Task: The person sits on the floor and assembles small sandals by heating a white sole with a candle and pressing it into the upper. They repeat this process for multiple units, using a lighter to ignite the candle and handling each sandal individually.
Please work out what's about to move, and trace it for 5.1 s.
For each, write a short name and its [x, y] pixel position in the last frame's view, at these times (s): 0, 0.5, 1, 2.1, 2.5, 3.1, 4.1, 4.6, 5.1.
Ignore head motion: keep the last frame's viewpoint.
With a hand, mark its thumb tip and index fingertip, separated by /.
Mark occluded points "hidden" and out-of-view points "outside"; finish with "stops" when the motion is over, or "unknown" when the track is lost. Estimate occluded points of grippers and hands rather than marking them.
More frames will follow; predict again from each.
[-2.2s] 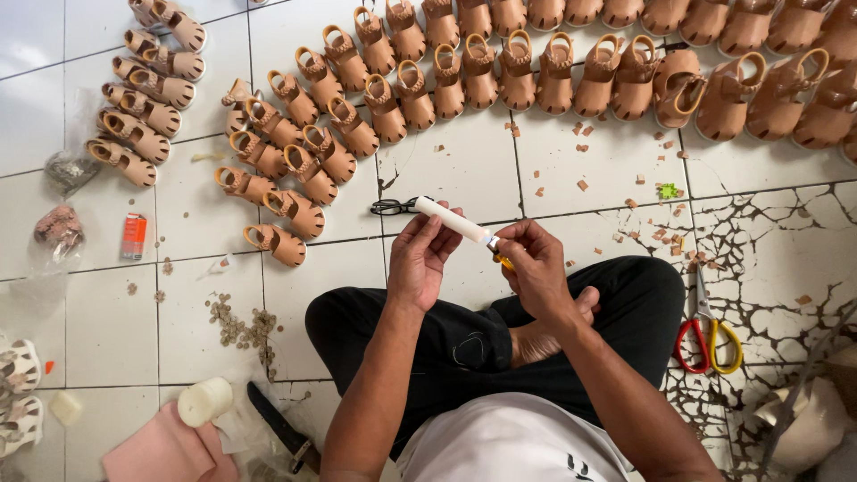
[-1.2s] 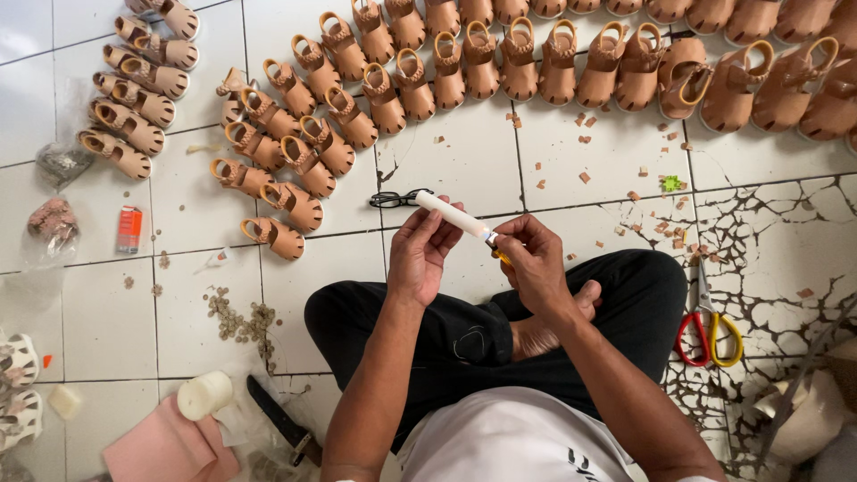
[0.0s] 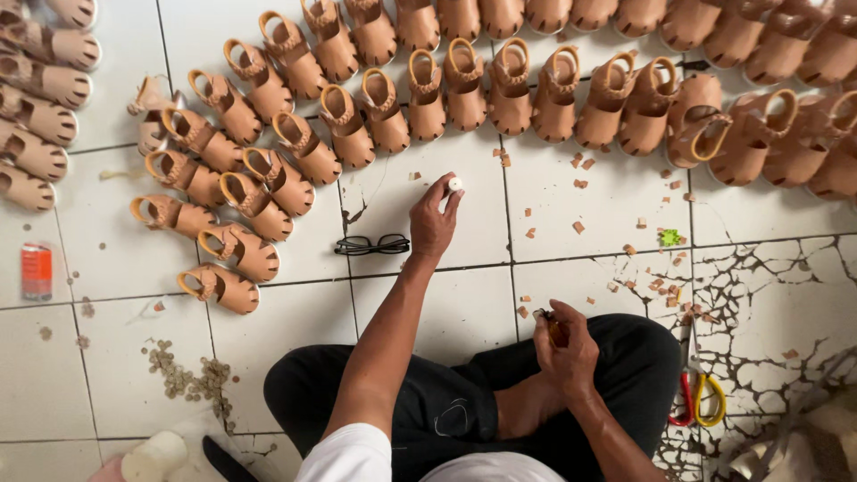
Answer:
yellow lighter: [552, 325] [550, 322] [552, 323] [612, 333] [790, 465] [804, 331] [576, 228] stops
black-framed eyeglasses: [372, 245] [372, 245] [372, 245] [310, 284] [286, 333] [322, 373] [306, 378] [302, 385] [297, 393]
left hand: [463, 189]/[454, 173] [463, 190]/[453, 174] [464, 187]/[452, 170] [321, 271]/[316, 273] [294, 329]/[287, 334] [335, 357]/[333, 349] [305, 381]/[285, 383] unknown
right hand: [541, 318]/[557, 303] [542, 318]/[559, 302] [540, 316]/[558, 299] [612, 307]/[627, 293] [827, 439]/[818, 429] [803, 306]/[815, 286] [661, 254]/[671, 269] [829, 253]/outside outside

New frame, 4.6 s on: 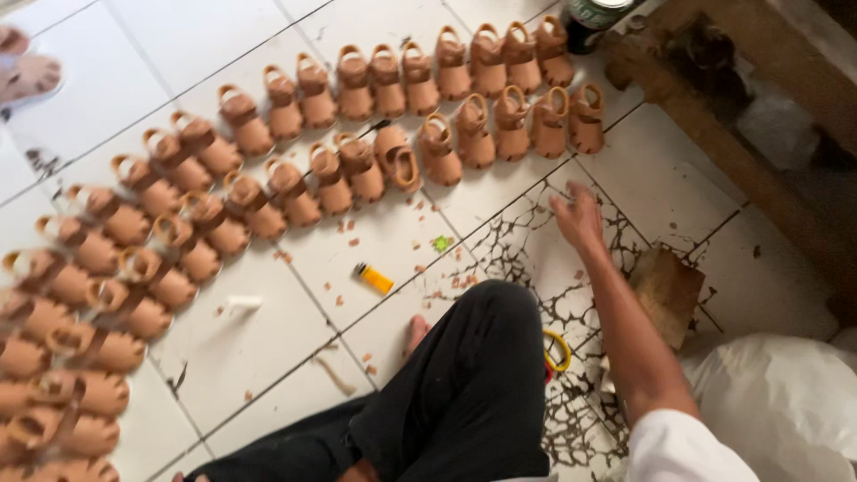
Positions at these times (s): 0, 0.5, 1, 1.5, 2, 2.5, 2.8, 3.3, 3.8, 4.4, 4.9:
yellow lighter: [374, 278] [374, 278] [374, 278] [349, 293] [323, 308] [312, 299] [267, 293] stops
small tan sandal with white sole: [587, 120] [591, 127] [548, 182] [276, 443] outside [227, 402] [236, 394] [244, 391] stops
right hand: [551, 194]/[568, 177] [572, 140]/[593, 118] [550, 201]/[558, 191] [345, 297]/[350, 280] [316, 308]/[317, 276] [304, 293]/[303, 277] [266, 280]/[264, 274] [260, 265]/[264, 270] [267, 270]/[268, 273] [268, 266]/[270, 274] [271, 263]/[275, 273]

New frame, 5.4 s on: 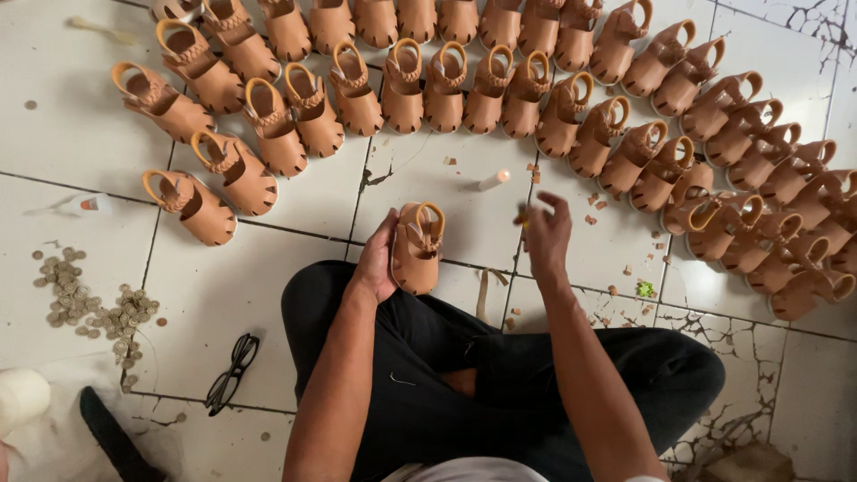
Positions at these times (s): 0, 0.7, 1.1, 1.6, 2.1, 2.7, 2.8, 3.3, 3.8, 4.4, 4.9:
yellow lighter: [525, 224] [535, 260] stops
small tan sandal with white sole: [416, 249] [463, 276] [542, 280] [539, 269] [533, 263] [584, 225] [586, 208] [553, 133] [562, 138] stops
left hand: [392, 210]/[428, 221] [417, 257]/[435, 249] [490, 306]/[483, 293] [8, 392]/outside [111, 390]/[63, 360] [443, 179]/[447, 149] [449, 178]/[452, 147] [478, 185]/[482, 154] stops
right hand: [528, 198]/[533, 193] [480, 313]/[494, 269] [544, 303]/[550, 277] [562, 282]/[541, 275] [560, 281]/[549, 268] [592, 257]/[602, 231] [590, 240]/[608, 216] [557, 161]/[583, 135] [567, 171]/[588, 149] stops

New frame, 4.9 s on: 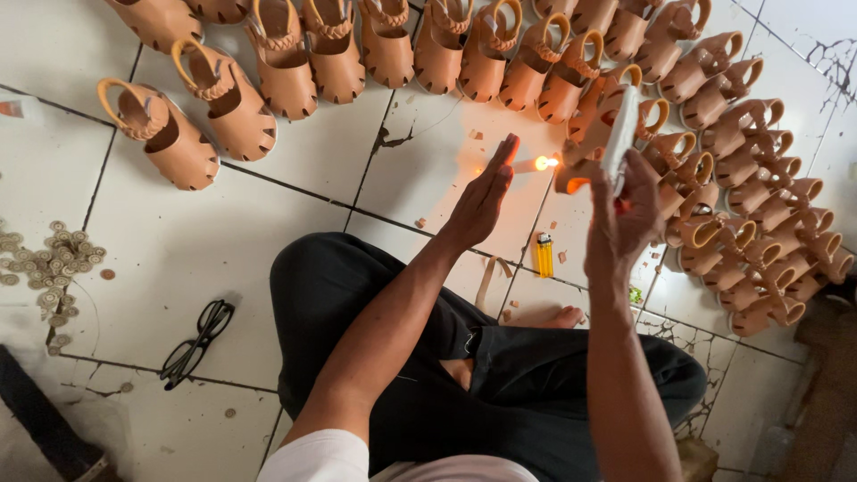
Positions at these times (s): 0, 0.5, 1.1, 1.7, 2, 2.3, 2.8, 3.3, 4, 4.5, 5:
small tan sandal with white sole: [603, 138] [599, 141] [605, 134] [567, 234] [508, 321] [514, 336] [535, 341] [548, 336] [522, 450] [499, 474] [488, 475]
left hand: [506, 169]/[513, 138] [505, 167]/[508, 137] [503, 168]/[506, 137] [525, 251]/[521, 179] [497, 321]/[498, 290] [505, 329]/[513, 297] [496, 322]/[509, 278] [524, 346]/[522, 282] [479, 329]/[543, 408] [497, 356]/[500, 458] [491, 361]/[497, 450]
right hand: [601, 172]/[630, 151] [587, 168]/[621, 137] [586, 162]/[623, 133] [582, 234]/[587, 214] [590, 314]/[586, 297] [535, 330]/[532, 317] [567, 346]/[549, 321] [546, 332]/[534, 297] [546, 416]/[539, 370] [520, 465]/[511, 417] [508, 468]/[497, 432]

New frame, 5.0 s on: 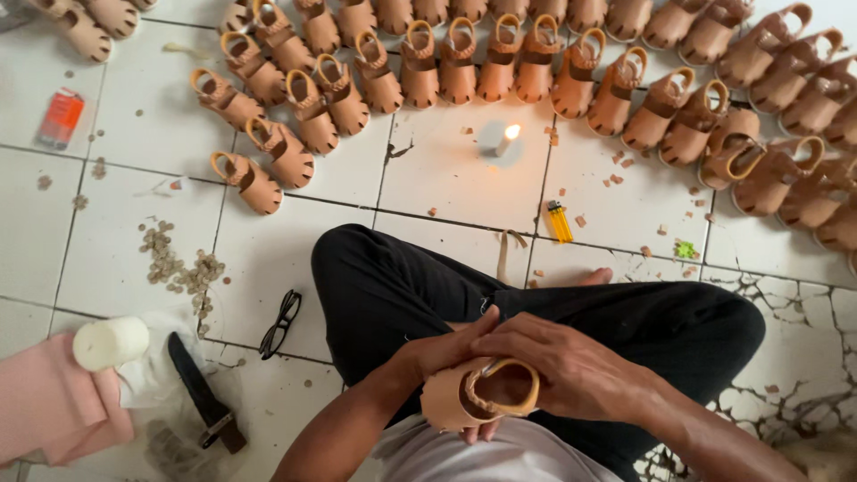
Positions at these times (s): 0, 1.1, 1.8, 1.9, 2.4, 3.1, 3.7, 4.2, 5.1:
small tan sandal with white sole: [478, 394] [481, 376] [423, 197] [423, 197] [432, 186] [433, 177] stops
small tan sandal with white sole: outside outside outside outside outside outside [616, 329] [565, 231] [550, 85]
left hand: [494, 312]/[515, 397] [490, 300]/[513, 382] [433, 220]/[400, 175] [425, 215]/[391, 174] [406, 203]/[383, 169] [401, 194]/[363, 168] [578, 360]/[604, 284] [539, 270]/[533, 227] [493, 190]/[515, 201]
right hand: [507, 396]/[485, 357] [514, 357]/[488, 322] [728, 290]/[735, 275] [748, 290]/[758, 280] [836, 277]/outside [833, 283]/outside [665, 312]/[632, 286] [584, 257]/[594, 225] [570, 100]/[582, 78]

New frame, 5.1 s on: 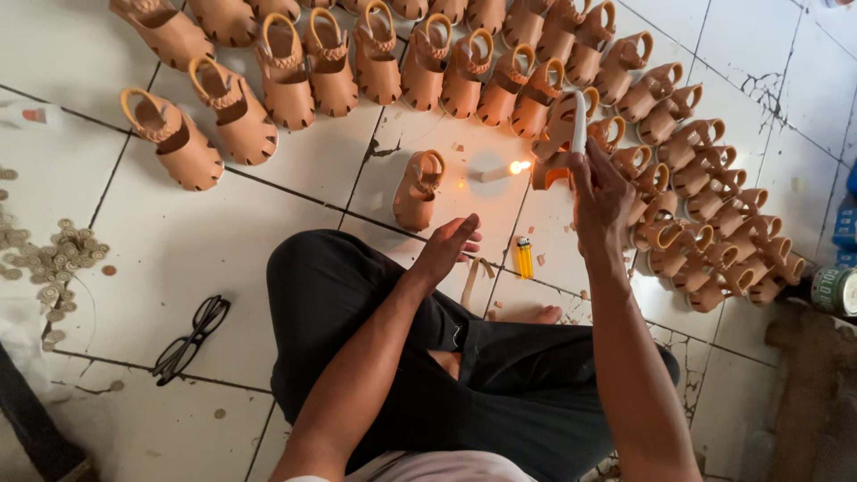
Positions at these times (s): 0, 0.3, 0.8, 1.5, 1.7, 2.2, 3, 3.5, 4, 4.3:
small tan sandal with white sole: [564, 138] [562, 136] [559, 139] [555, 140] [553, 134] [551, 133] [502, 273] [517, 307] [544, 416] [560, 462]
left hand: [474, 218]/[481, 229] [474, 218]/[481, 230] [473, 218]/[479, 230] [475, 221]/[481, 233] [476, 221]/[481, 234] [476, 223]/[481, 235] [508, 315]/[499, 255] [501, 318]/[497, 270] [445, 296]/[532, 354] [459, 332]/[511, 387]
right hand: [577, 157]/[586, 138] [574, 153]/[585, 133] [571, 155]/[582, 133] [549, 166]/[572, 136] [544, 156]/[567, 126] [545, 152]/[566, 122] [563, 285]/[558, 272] [559, 305]/[536, 301] [554, 404]/[539, 340] [541, 439]/[533, 390]

